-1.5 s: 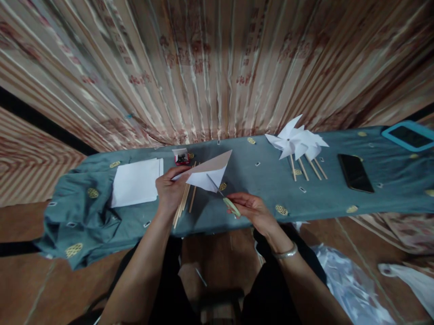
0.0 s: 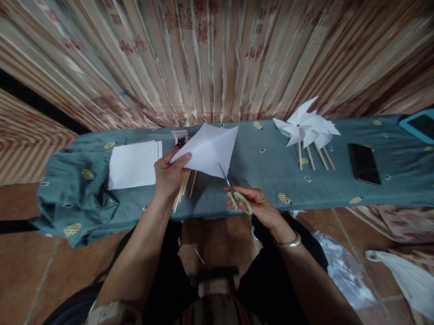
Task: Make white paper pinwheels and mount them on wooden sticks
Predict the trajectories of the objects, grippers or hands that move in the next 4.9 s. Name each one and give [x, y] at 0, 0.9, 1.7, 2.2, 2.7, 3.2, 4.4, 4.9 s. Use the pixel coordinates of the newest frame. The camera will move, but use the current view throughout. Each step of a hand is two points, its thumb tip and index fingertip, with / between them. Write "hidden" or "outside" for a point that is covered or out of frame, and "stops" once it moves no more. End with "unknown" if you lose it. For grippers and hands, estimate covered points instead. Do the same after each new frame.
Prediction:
creased white paper square: [210, 149] [212, 150] [215, 152] [219, 156] [219, 157] [223, 160] [223, 160] [217, 156]
left hand: [193, 155]/[188, 152] [196, 155]/[191, 152] [199, 157]/[194, 154] [202, 159]/[197, 156] [202, 159]/[197, 156] [206, 163]/[202, 159] [207, 163]/[202, 158] [201, 159]/[196, 155]
right hand: [233, 204]/[226, 190] [231, 202]/[226, 191] [232, 200]/[227, 191] [233, 199]/[228, 193] [232, 198]/[228, 193] [234, 197]/[233, 197] [232, 197]/[232, 197] [233, 204]/[228, 199]

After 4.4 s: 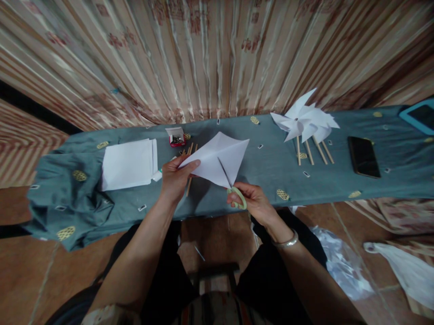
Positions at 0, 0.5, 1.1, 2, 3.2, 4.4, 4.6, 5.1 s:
creased white paper square: [218, 158] [212, 153] [223, 184] [240, 166] [204, 146] [210, 146] stops
green-handled scissors: [231, 186] [229, 191] [270, 170] [272, 166] [246, 185] [226, 199] stops
left hand: [201, 161]/[197, 156] [195, 157]/[191, 153] [209, 176]/[206, 171] [248, 210]/[238, 173] [211, 157]/[203, 152] stops
right hand: [228, 196]/[228, 195] [229, 202]/[225, 197] [255, 182]/[262, 162] [255, 172]/[263, 164] [237, 199]/[236, 185] [221, 210]/[218, 206] stops

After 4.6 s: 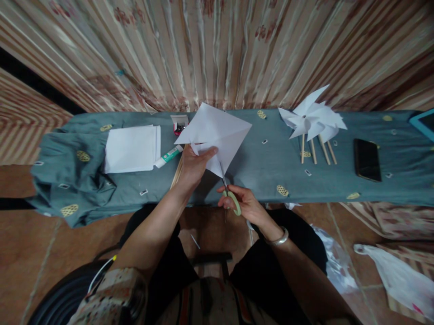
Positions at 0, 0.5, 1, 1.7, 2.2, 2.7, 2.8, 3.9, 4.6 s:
creased white paper square: [214, 135] [213, 135] [215, 136] [217, 136] [221, 138] [222, 138] [221, 139] [226, 145] [228, 148]
green-handled scissors: [227, 189] [226, 188] [227, 187] [229, 185] [230, 185] [231, 184] [231, 183] [233, 183] [234, 183]
left hand: [217, 148]/[210, 143] [217, 147]/[210, 142] [218, 148]/[211, 143] [217, 148]/[211, 143] [219, 154]/[213, 141] [220, 154]/[213, 140] [220, 154]/[213, 141] [225, 161]/[220, 151] [227, 163]/[221, 158]

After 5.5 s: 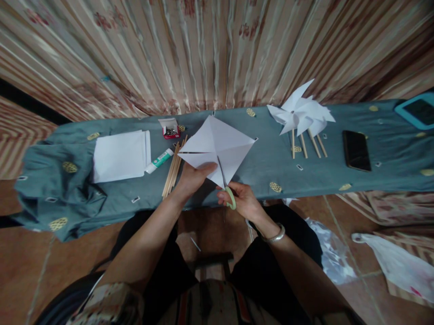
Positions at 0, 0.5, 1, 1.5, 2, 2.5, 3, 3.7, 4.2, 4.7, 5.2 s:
creased white paper square: [217, 149] [209, 144] [213, 154] [227, 173] [229, 147] [189, 132] [190, 135] [195, 138] stops
green-handled scissors: [226, 184] [223, 188] [269, 161] [261, 159] [264, 153] [232, 176] [218, 186] stops
left hand: [218, 165]/[212, 159] [211, 159]/[205, 150] [211, 169]/[204, 157] [220, 179]/[216, 173] [230, 170]/[226, 163] [194, 148]/[189, 145] [193, 152]/[190, 150] [196, 154]/[193, 151] [196, 154]/[192, 153] [195, 154]/[191, 145] [196, 153]/[192, 154]
right hand: [215, 194]/[216, 194] [215, 200]/[214, 194] [261, 164]/[255, 162] [249, 169]/[250, 162] [249, 153]/[251, 154] [226, 178]/[220, 177] [212, 195]/[208, 193] [212, 196]/[209, 193] [213, 197]/[210, 193] [210, 199]/[211, 195] [210, 200]/[211, 194]

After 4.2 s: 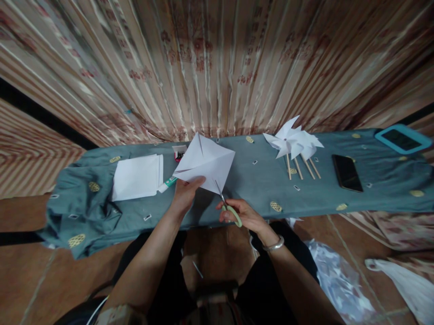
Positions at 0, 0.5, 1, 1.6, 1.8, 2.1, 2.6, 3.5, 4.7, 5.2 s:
creased white paper square: [205, 163] [205, 163] [204, 164] [207, 164] [206, 164] [210, 168] [209, 167] [215, 171] [216, 171] [202, 166]
green-handled scissors: [225, 204] [225, 204] [225, 205] [225, 204] [225, 204] [225, 203] [225, 203] [227, 202] [227, 202] [240, 205]
left hand: [207, 177]/[203, 175] [206, 177]/[202, 169] [206, 176]/[203, 176] [208, 178]/[205, 177] [208, 178]/[204, 176] [210, 180]/[206, 175] [210, 181]/[207, 176] [211, 185]/[208, 177] [214, 186]/[210, 180] [204, 179]/[199, 173]
right hand: [221, 215]/[217, 212] [219, 217]/[218, 213] [218, 217]/[218, 212] [219, 216]/[218, 212] [218, 216]/[219, 212] [218, 215]/[218, 210] [218, 216]/[218, 210] [218, 214]/[218, 208] [217, 213]/[218, 210] [233, 215]/[234, 212]

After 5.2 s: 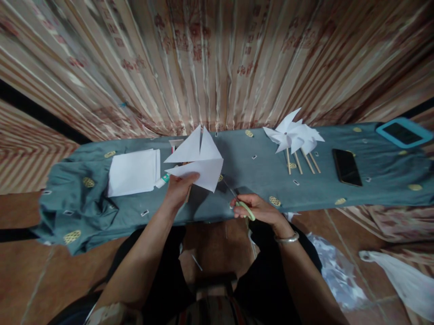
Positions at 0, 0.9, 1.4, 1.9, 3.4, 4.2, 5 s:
creased white paper square: [199, 161] [234, 178] [215, 170] [203, 158] [209, 159] stops
green-handled scissors: [239, 200] [266, 172] [247, 177] [229, 199] stops
left hand: [201, 174]/[197, 167] [214, 182]/[223, 182] [218, 181]/[213, 174] [205, 172]/[201, 164] [212, 173]/[207, 168] [213, 175]/[208, 170] [214, 176]/[210, 171]
right hand: [232, 210]/[232, 208] [250, 177]/[256, 176] [236, 182]/[236, 180] [222, 204]/[222, 208] [221, 206]/[222, 207] stops

